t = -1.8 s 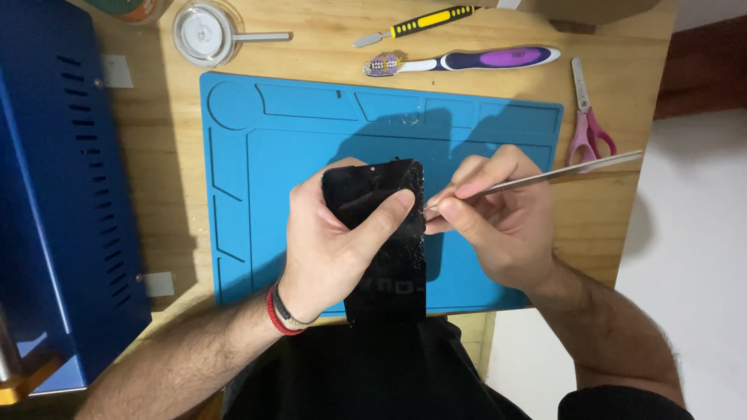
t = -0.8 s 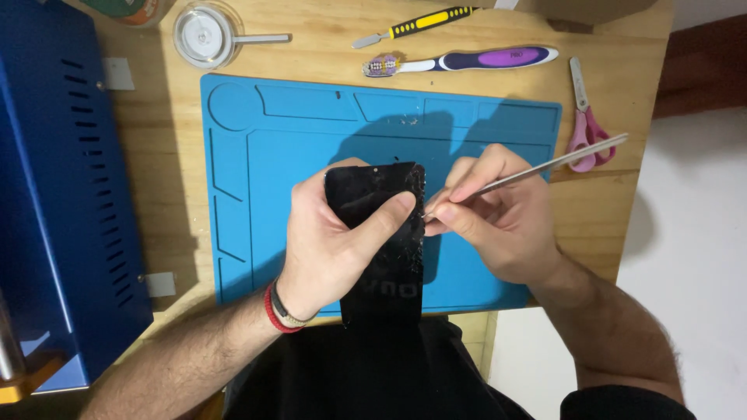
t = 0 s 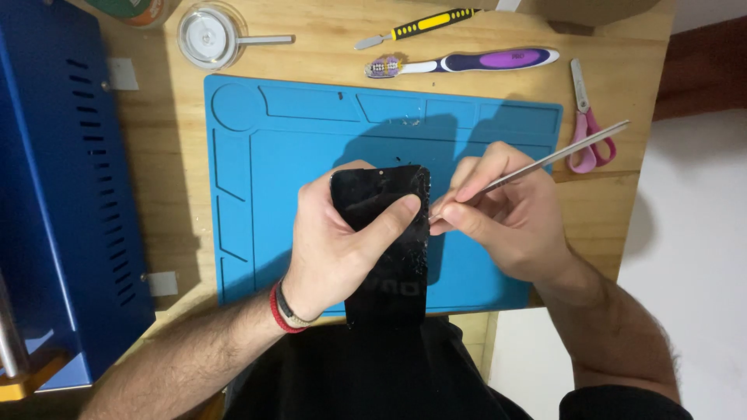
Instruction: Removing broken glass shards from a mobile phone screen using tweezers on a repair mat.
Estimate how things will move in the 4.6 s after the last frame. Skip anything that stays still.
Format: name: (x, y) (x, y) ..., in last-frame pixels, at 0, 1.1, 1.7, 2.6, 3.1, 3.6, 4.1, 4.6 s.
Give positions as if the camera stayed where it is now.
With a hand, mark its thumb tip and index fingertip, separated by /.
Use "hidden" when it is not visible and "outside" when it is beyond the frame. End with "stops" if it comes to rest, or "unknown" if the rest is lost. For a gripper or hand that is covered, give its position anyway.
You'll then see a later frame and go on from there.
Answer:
cracked black phone screen: (383, 245) (384, 246) (445, 302) (437, 322) stops
metal scalpel: (530, 169) (525, 167) (529, 119) (418, 174) (443, 155) (424, 169) (438, 165) (405, 166)
left hand: (412, 198)/(380, 217) (412, 200)/(377, 214) (490, 298)/(483, 288) (485, 327)/(446, 312) (484, 331)/(445, 314) (483, 328)/(457, 312) (481, 323)/(463, 312) (482, 324)/(467, 314)
right hand: (445, 211)/(464, 198) (458, 186)/(471, 180) (467, 94)/(470, 81) (382, 146)/(375, 130) (401, 132)/(394, 132) (392, 143)/(388, 136) (408, 136)/(405, 122) (385, 155)/(375, 148)

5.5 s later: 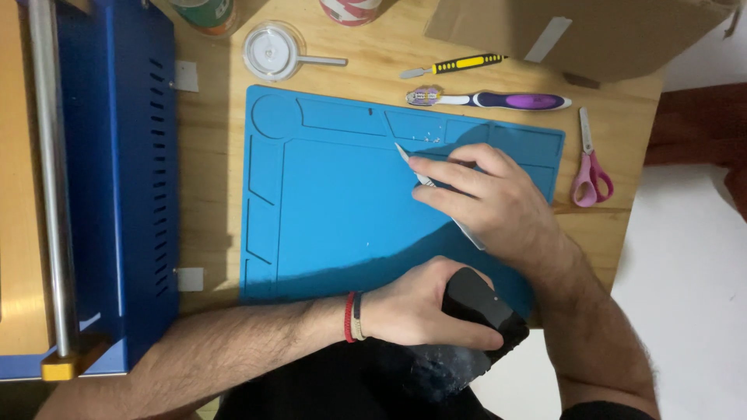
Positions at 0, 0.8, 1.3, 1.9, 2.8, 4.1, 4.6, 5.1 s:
cracked black phone screen: (461, 333) (460, 329) (435, 241) (433, 247) stops
metal scalpel: (439, 197) (459, 189) (589, 191) (593, 216) (571, 214) stops
left hand: (503, 340)/(473, 326) (502, 336)/(466, 322) (455, 202)/(460, 188) (456, 210)/(447, 204) (454, 203)/(440, 204) (456, 208)/(439, 213) stops
right hand: (432, 184)/(423, 194) (430, 181)/(434, 171) (571, 181)/(536, 177) (497, 212)/(516, 209) (485, 211)/(507, 211) stops

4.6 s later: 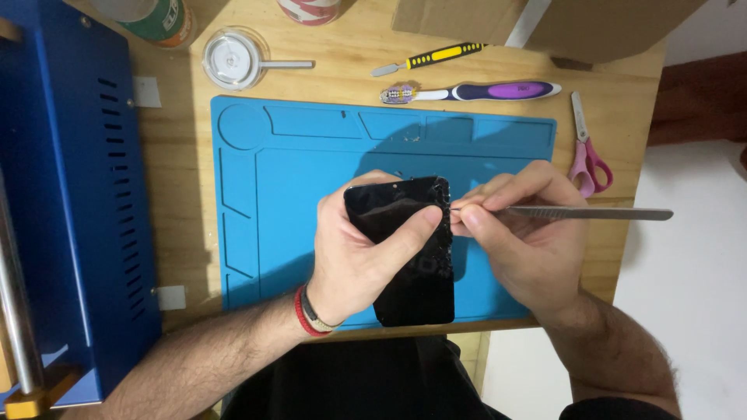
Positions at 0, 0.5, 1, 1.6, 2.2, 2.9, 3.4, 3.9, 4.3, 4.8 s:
cracked black phone screen: (406, 251) (406, 251) (406, 250) (404, 246) (394, 254) (396, 261) (392, 260) (388, 255) stops
metal scalpel: (560, 212) (559, 211) (558, 209) (552, 181) (544, 306) (501, 305) (488, 296) (488, 289) (480, 286) (474, 277)
left hand: (432, 209)/(417, 216) (432, 209)/(415, 219) (430, 209)/(414, 216) (426, 198)/(411, 198) (425, 205)/(403, 202) (429, 206)/(410, 219) (421, 197)/(411, 202) (418, 195)/(407, 205) (414, 193)/(401, 213) (412, 190)/(396, 204)
right hand: (466, 214)/(491, 210) (464, 215)/(491, 212) (465, 214)/(491, 208) (471, 205)/(514, 171) (482, 271)/(472, 245) (453, 249)/(459, 253) (448, 242)/(448, 243) (446, 240)/(448, 237) (441, 231)/(443, 232) (436, 227)/(441, 229)

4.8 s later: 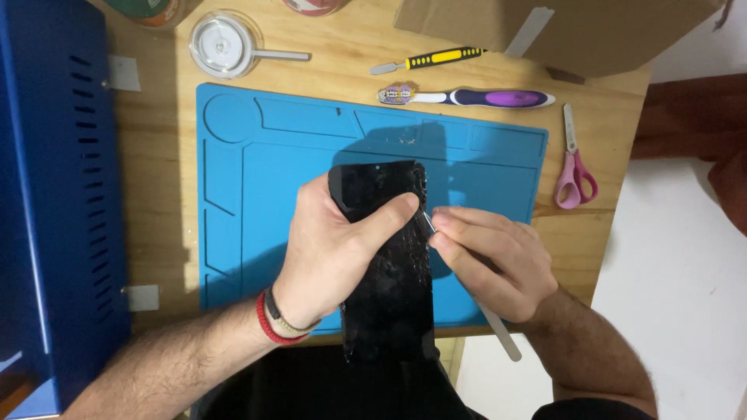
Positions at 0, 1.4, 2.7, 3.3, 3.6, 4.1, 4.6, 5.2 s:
metal scalpel: (472, 287) (473, 288) (464, 281) (461, 282) (461, 281) (461, 279) (505, 292) (481, 294)
left hand: (412, 196)/(395, 210) (407, 193)/(389, 210) (406, 194)/(407, 188) (406, 192)/(403, 194) (406, 190)/(405, 190) (405, 189)/(406, 177) (414, 199)/(394, 211) (417, 201)/(408, 204)
right hand: (434, 234)/(440, 237) (441, 242)/(444, 232) (436, 234)/(436, 229) (438, 232)/(434, 225) (437, 230)/(434, 229) (435, 229)/(435, 225) (462, 252)/(455, 234) (444, 243)/(449, 239)

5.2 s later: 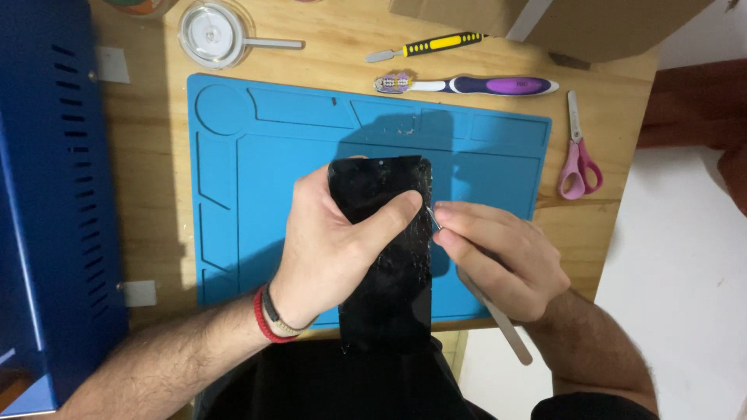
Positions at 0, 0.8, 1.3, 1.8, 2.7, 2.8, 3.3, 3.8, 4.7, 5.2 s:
cracked black phone screen: (383, 252) (382, 258) (383, 259) (381, 263) (399, 301) (402, 304) (402, 309) (402, 312) (400, 273) (394, 254)
metal scalpel: (479, 287) (478, 285) (476, 286) (482, 290) (513, 205) (502, 204) (460, 189) (445, 197) (564, 176) (554, 201)
left hand: (413, 193)/(404, 196) (413, 192)/(401, 200) (415, 191)/(401, 206) (415, 196)/(409, 202) (448, 275)/(425, 298) (447, 283)/(419, 303) (447, 291)/(433, 305) (450, 295)/(434, 307) (437, 223)/(412, 235) (422, 209)/(393, 227)
right hand: (441, 236)/(446, 232) (442, 235)/(446, 232) (440, 236)/(446, 233) (438, 239)/(446, 234) (463, 158)/(462, 160) (452, 167)/(447, 162) (426, 163)/(438, 158) (416, 174)/(419, 171) (507, 159)/(509, 136) (485, 208)/(490, 198)

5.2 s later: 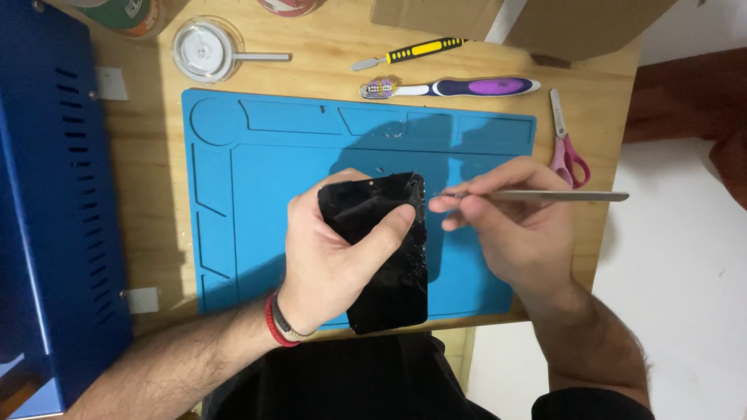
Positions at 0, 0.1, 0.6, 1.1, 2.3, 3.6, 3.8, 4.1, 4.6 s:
metal scalpel: (532, 195) (526, 203) (523, 206) (519, 187) (501, 173) (510, 170) (511, 168) (542, 148) (507, 239)
right hand: (467, 204)/(472, 194) (456, 213)/(469, 206) (458, 219)/(467, 193) (454, 209)/(460, 199) (437, 213)/(444, 203) (440, 216)/(441, 208) (441, 216)/(443, 208) (488, 192)/(487, 185) (420, 235)/(427, 232)

